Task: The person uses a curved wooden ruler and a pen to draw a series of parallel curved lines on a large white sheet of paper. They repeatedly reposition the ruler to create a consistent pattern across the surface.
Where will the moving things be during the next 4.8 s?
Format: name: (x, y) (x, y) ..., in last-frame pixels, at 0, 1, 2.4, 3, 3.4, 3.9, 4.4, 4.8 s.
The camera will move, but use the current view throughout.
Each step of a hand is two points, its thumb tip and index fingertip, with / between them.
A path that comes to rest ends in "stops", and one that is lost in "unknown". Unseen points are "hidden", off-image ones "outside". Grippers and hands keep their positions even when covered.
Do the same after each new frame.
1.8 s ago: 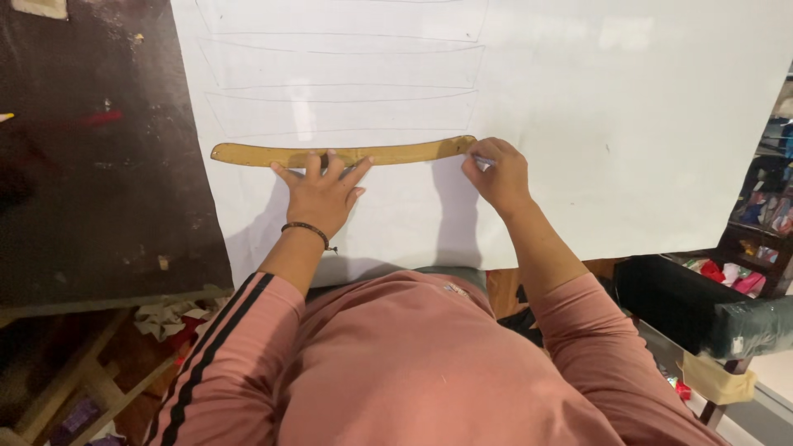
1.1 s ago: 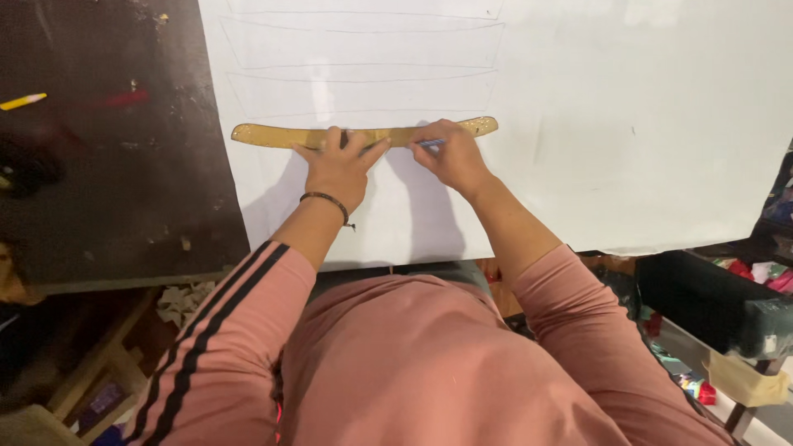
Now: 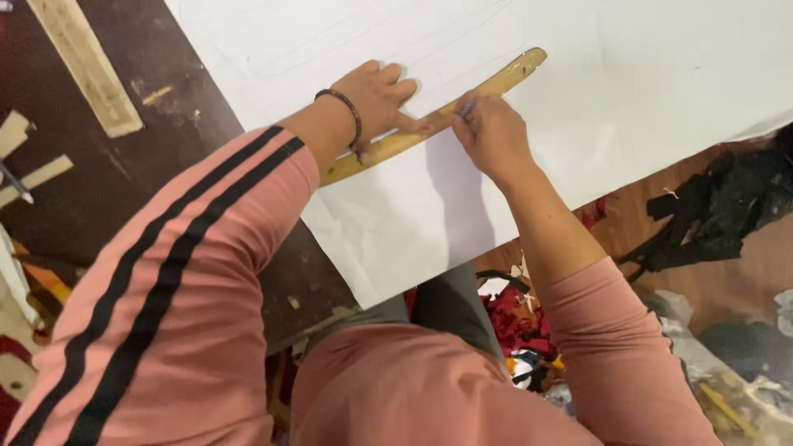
curved wooden ruler: (421, 128) (415, 131) (416, 127) (423, 152) stops
blue pen: (465, 110) (397, 140) (415, 204) (490, 147) (502, 133) (510, 124) stops
left hand: (368, 161)/(429, 132) (366, 165)/(431, 131) (358, 161)/(427, 129) (402, 221)/(392, 181) (411, 212)/(389, 179) (406, 204)/(396, 172) stops
right hand: (454, 115)/(458, 116) (384, 151)/(396, 153) (398, 181)/(387, 172) (478, 158)/(475, 137) (493, 150)/(486, 127) (504, 144)/(494, 122) stops

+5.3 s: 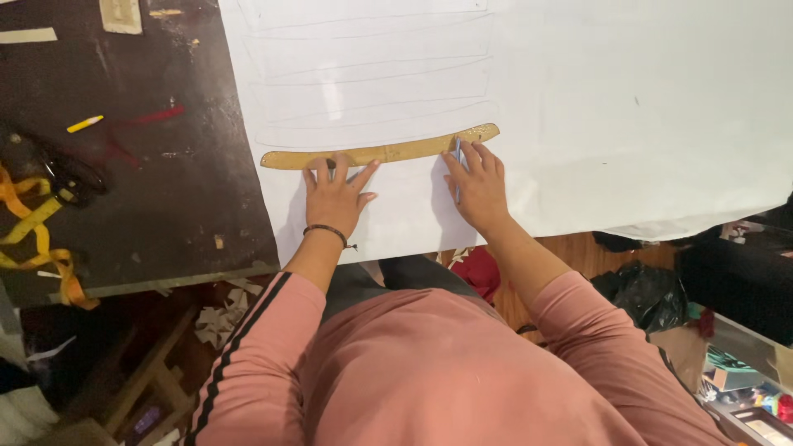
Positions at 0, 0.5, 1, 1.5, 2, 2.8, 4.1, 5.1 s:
curved wooden ruler: (383, 154) (383, 153) (381, 153) (375, 155) (367, 156) (374, 155) (356, 165) (368, 156)
blue pen: (457, 159) (457, 158) (457, 158) (347, 127) (274, 161) (301, 162) (266, 150) (345, 136)
left hand: (374, 196)/(376, 162) (379, 193)/(380, 160) (379, 194)/(384, 161) (381, 194)/(380, 168) (369, 192)/(361, 170) (372, 204)/(373, 170) (372, 191)/(372, 177) (374, 195)/(376, 165)
right hand: (449, 176)/(445, 155) (448, 176)/(445, 154) (448, 177)/(444, 155) (321, 141)/(318, 136) (259, 172)/(253, 166) (292, 174)/(292, 170) (260, 163)/(258, 161) (333, 150)/(330, 145)

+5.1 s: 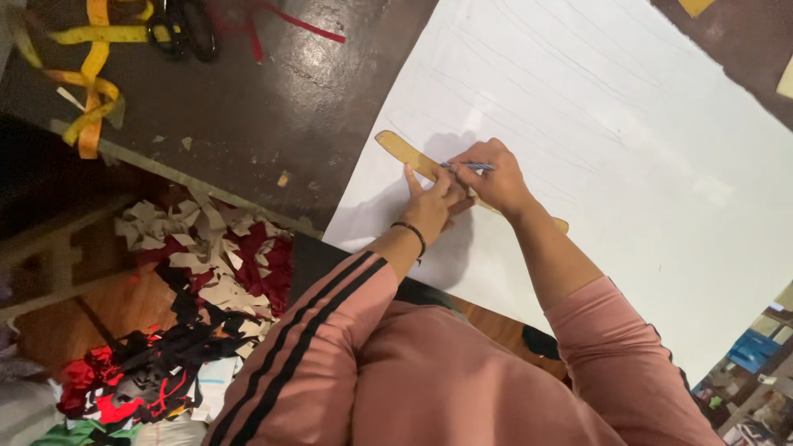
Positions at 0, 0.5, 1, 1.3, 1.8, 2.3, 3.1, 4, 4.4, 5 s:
curved wooden ruler: (468, 190) (468, 190) (471, 192) (471, 193) (475, 194) (474, 194) (473, 193) (473, 193) (488, 201) (494, 209)
blue pen: (472, 166) (531, 215) (523, 218) (528, 219) (575, 236) (586, 242) (575, 253) (516, 222) (517, 224) (510, 230)
left hand: (452, 225)/(468, 201) (452, 226)/(472, 200) (465, 223)/(483, 203) (467, 219)/(490, 202) (468, 220)/(493, 201) (468, 220)/(494, 201) (469, 221)/(494, 201) (464, 219)/(491, 205) (471, 205)/(503, 215) (480, 195)/(495, 214)
right hand: (453, 170)/(452, 164) (512, 209)/(512, 202) (513, 210)/(511, 204) (518, 211)/(517, 207) (562, 230)/(561, 224) (572, 235)/(572, 230) (571, 245)/(571, 243) (504, 221)/(503, 216) (505, 223)/(505, 218) (498, 229)/(504, 225)

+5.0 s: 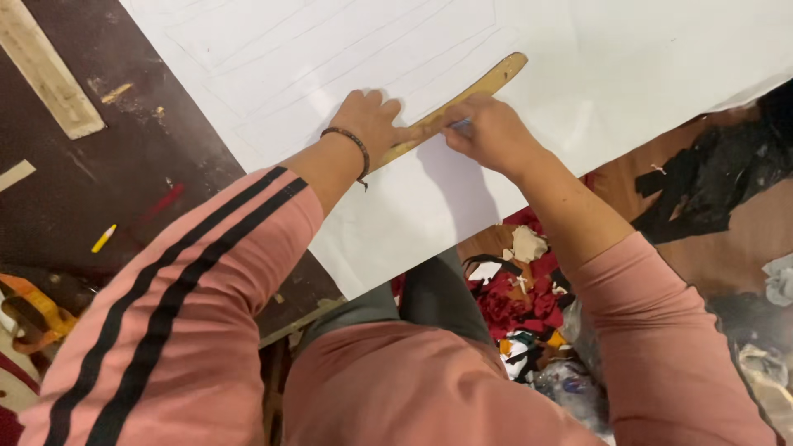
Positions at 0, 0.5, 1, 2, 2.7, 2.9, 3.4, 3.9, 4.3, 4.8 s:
curved wooden ruler: (411, 136) (413, 134) (411, 134) (409, 135) (410, 149) (417, 158) (416, 157) (411, 157) stops
blue pen: (457, 124) (428, 134) (371, 163) (319, 207) (482, 113) (494, 126) (502, 121) (524, 102) stops
left hand: (383, 145)/(419, 136) (355, 170)/(415, 134) (371, 147)/(429, 131) (348, 173)/(430, 128) (401, 214)/(385, 178) (415, 209)/(392, 183) (413, 207)/(397, 177) (412, 205)/(395, 176) (423, 199)/(406, 168) (423, 197)/(405, 167)
right hand: (446, 135)/(448, 126) (424, 140)/(431, 135) (361, 170)/(368, 164) (300, 206)/(306, 207) (479, 142)/(471, 124) (495, 150)/(484, 133) (504, 143)/(489, 129) (520, 128)/(514, 115) stops

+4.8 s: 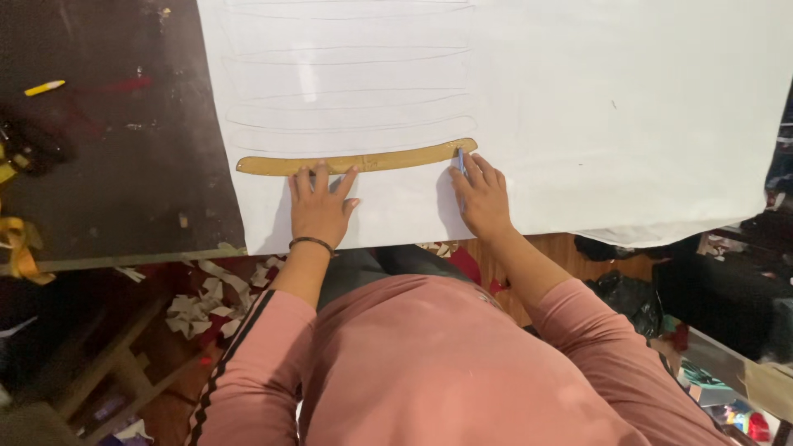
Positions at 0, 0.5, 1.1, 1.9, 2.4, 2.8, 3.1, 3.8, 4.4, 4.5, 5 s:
curved wooden ruler: (359, 162) (361, 162) (359, 161) (359, 161) (357, 162) (352, 163) (347, 164) (337, 171) (346, 176) (348, 175) (349, 170)
blue pen: (462, 164) (462, 166) (461, 167) (462, 167) (462, 168) (345, 144) (256, 160) (255, 172) (272, 158) (264, 157) (246, 156)
left hand: (356, 200)/(353, 169) (351, 197)/(354, 168) (355, 197)/(354, 167) (360, 196)/(361, 167) (364, 202)/(369, 172) (365, 203)/(372, 174) (356, 196)/(347, 178) (344, 198)/(341, 175) (361, 200)/(360, 188) (364, 209)/(363, 182) (347, 201)/(350, 174)
right hand: (454, 182)/(452, 171) (455, 183)/(451, 170) (453, 183)/(450, 168) (455, 184)/(452, 169) (455, 185)/(451, 169) (324, 156)/(320, 150) (236, 171)/(233, 165) (240, 179)/(233, 173) (265, 173)/(263, 168) (257, 171)/(256, 166) (238, 171)/(237, 168)

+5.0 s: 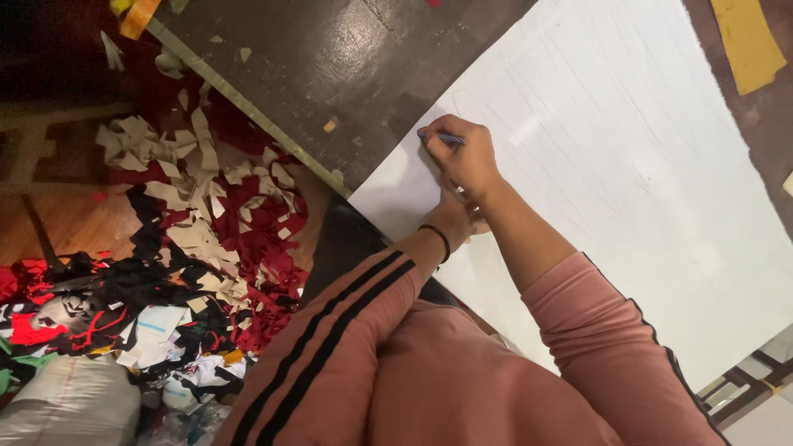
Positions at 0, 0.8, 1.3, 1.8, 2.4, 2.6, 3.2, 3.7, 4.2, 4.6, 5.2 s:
curved wooden ruler: (472, 204) (475, 201) (482, 203) (483, 205) (488, 210) stops
blue pen: (447, 138) (455, 126) (489, 166) (541, 243) (541, 254) (538, 255) (575, 282) (577, 290) (574, 294) stops
left hand: (448, 225)/(467, 207) (446, 254)/(472, 217) (469, 240)/(491, 224) (469, 241)/(492, 225) (480, 241)/(505, 229) (479, 239)/(509, 228) (482, 240)/(513, 229) stops
right hand: (429, 140)/(427, 135) (437, 129)/(435, 126) (469, 167)/(469, 159) (523, 235)/(526, 229) (534, 244)/(536, 239) (531, 246)/(532, 241) (564, 272)/(566, 267) (568, 279)/(571, 276) (569, 284)/(571, 282) stops

